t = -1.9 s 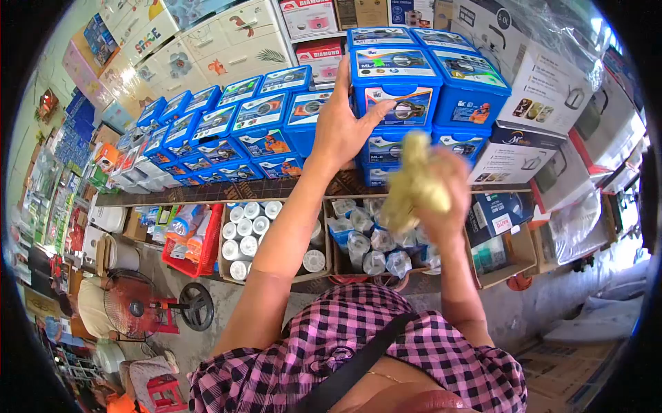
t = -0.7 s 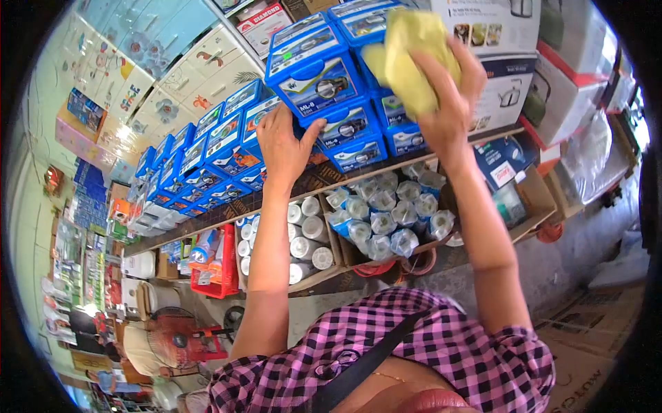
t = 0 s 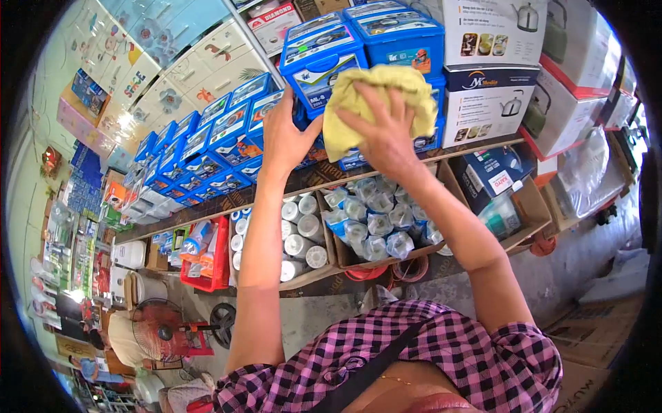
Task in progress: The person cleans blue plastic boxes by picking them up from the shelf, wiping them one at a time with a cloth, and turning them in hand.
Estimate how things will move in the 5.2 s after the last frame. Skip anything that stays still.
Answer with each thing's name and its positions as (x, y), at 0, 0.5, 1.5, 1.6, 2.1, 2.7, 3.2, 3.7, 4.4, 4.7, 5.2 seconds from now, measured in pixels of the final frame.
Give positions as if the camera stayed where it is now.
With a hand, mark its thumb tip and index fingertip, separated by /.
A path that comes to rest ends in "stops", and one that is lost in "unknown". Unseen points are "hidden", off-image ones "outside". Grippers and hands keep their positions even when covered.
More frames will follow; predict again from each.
yellow cloth: (378, 106) (360, 127) (377, 206) (382, 192) (395, 193) (409, 142) (302, 178) (255, 204) (216, 221) (184, 214) (169, 216)
left hand: (330, 115)/(300, 91) (299, 125)/(283, 106) (378, 212)/(378, 199) (384, 213)/(387, 193) (408, 230)/(393, 185) (380, 232)/(382, 198) (244, 207)/(242, 198) (238, 218)/(229, 200) (230, 242)/(215, 212) (189, 221)/(174, 214) (177, 219)/(169, 215)
right hand: (373, 133)/(346, 113) (353, 154)/(327, 143) (387, 236)/(371, 200) (400, 215)/(388, 186) (402, 212)/(396, 192) (409, 154)/(422, 120) (314, 195)/(305, 166) (268, 217)/(255, 197) (210, 223)/(208, 209) (232, 211)/(227, 192) (255, 205)/(248, 192)

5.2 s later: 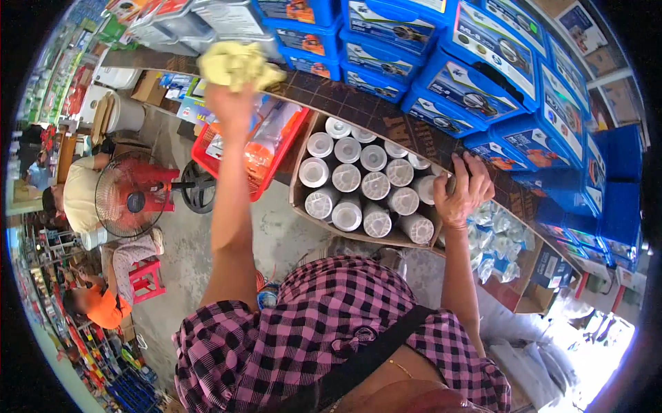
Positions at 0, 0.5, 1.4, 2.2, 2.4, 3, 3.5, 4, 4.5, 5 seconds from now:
yellow cloth: (238, 66) (388, 125) (528, 239) (537, 234) (519, 231) (491, 266) (507, 273) (534, 294) (506, 277) (511, 296)
left hand: (252, 77)/(238, 64) (393, 147)/(389, 120) (511, 251)/(516, 196) (456, 228)/(458, 212) (456, 238)/(457, 224) (465, 273)/(481, 238) (481, 261)/(496, 231) (507, 295)/(502, 279) (533, 277)/(528, 257) (500, 299)/(514, 272)
right hand: (447, 174)/(456, 154) (447, 173)/(456, 156) (522, 270)/(546, 260) (513, 241)/(530, 226) (489, 243)/(509, 228) (522, 264)/(523, 259) (536, 279)/(537, 275) (578, 297)/(578, 293) (503, 291)/(493, 280) (548, 290)/(536, 282)

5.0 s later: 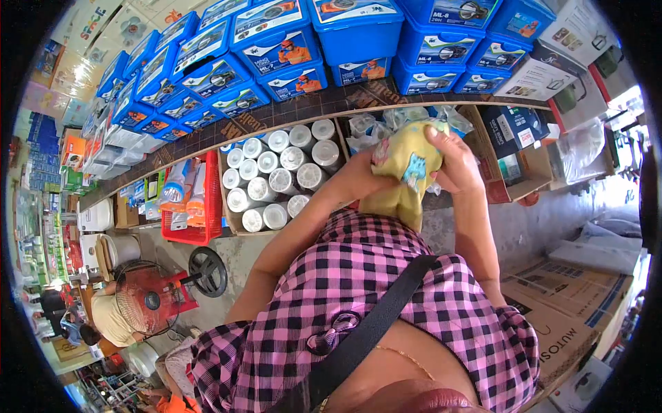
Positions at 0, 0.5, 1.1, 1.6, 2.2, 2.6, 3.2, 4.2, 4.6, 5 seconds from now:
yellow cloth: (405, 170) (420, 157) (463, 181) (492, 180) (394, 160) (404, 153) (450, 155) (480, 162) (448, 173) (423, 197)
blue plastic box: (355, 27) (355, 27) (361, 22) (416, 164) (421, 153) (428, 152) (430, 173) (434, 158) (459, 144) (440, 150)
left hand: (401, 183)/(401, 150) (423, 145)/(418, 111) (354, 43)/outside (412, 187)/(406, 137) (412, 179)/(410, 145) (424, 184)/(409, 141) (432, 186)/(427, 144) (441, 180)/(415, 148) (416, 149)/(435, 139) (415, 160)/(446, 156)
right hand: (432, 126)/(413, 133) (425, 163)/(423, 139) (485, 172)/(466, 154) (507, 177)/(499, 167) (407, 169)/(409, 150) (413, 165)/(418, 146) (454, 166)/(465, 148) (476, 176)/(494, 165) (443, 198)/(464, 181) (424, 220)/(430, 200)

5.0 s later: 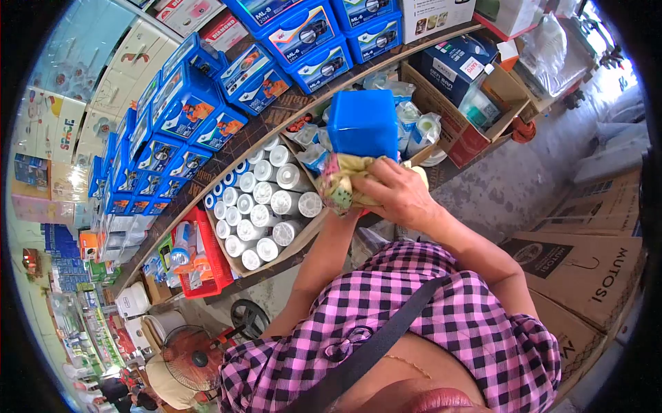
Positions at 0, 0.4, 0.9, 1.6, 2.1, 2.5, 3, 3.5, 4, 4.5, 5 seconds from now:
yellow cloth: (350, 181) (439, 169) (419, 151) (414, 163) (442, 159) (442, 164) (369, 152) (354, 201) (320, 166) (249, 139) (238, 108)
blue plastic box: (363, 126) (360, 145) (406, 203) (423, 214) (403, 205) (395, 175) (384, 192) (280, 161) (190, 107) (196, 77) (187, 59)
left hand: (334, 148)/(372, 129) (327, 160)/(366, 141) (387, 216)/(388, 168) (399, 246)/(406, 176) (387, 203)/(387, 177) (370, 181)/(389, 178) (386, 225)/(352, 172) (282, 180)/(279, 164) (188, 123)/(213, 111) (189, 91)/(214, 80) (199, 110)/(209, 93)
right hand: (367, 204)/(354, 181) (449, 173)/(444, 154) (428, 163)/(415, 152) (437, 181)/(420, 170) (452, 171)/(444, 159) (447, 167)/(444, 157) (400, 179)/(374, 175) (364, 167)/(347, 161) (329, 175)/(329, 137) (259, 144)/(237, 82) (251, 106)/(217, 59)

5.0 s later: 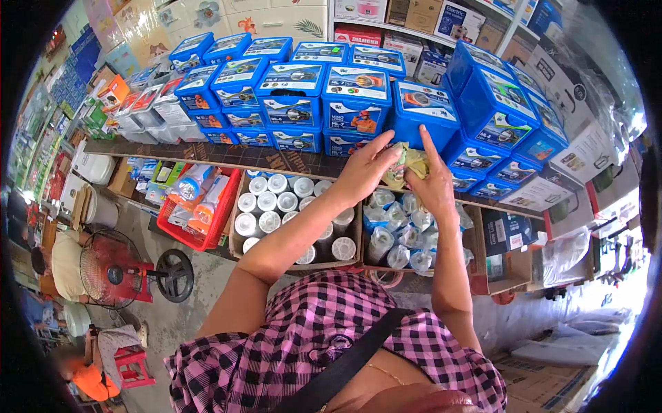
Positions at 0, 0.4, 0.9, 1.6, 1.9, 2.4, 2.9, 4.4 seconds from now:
yellow cloth: (403, 167) (402, 163) (368, 172) (373, 189) (402, 264) (445, 210) (462, 250) (483, 258)
blue plastic box: (356, 99) (362, 101) (360, 121) (368, 130) (365, 193) (398, 274) (416, 243) (432, 255)
left hand: (397, 150)/(393, 134) (370, 116)/(354, 67) (334, 167)/(307, 131) (352, 153)/(319, 119) (330, 204)/(336, 156) (402, 263)/(406, 229) (423, 243)/(412, 234) (440, 252)/(446, 257)
right hand: (410, 174)/(424, 127) (411, 171)/(423, 123) (384, 176)/(386, 121) (384, 192)/(406, 140) (427, 267)/(427, 224) (448, 221)/(445, 205) (457, 257)/(461, 248) (484, 267)/(485, 257)

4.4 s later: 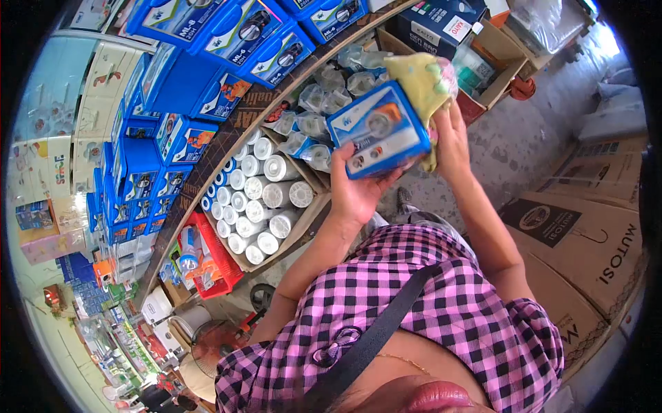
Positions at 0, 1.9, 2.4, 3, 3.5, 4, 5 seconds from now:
yellow cloth: (424, 91) hidden hidden (431, 165) hidden hidden hidden
blue plastic box: (378, 131) hidden hidden (430, 223) hidden hidden hidden

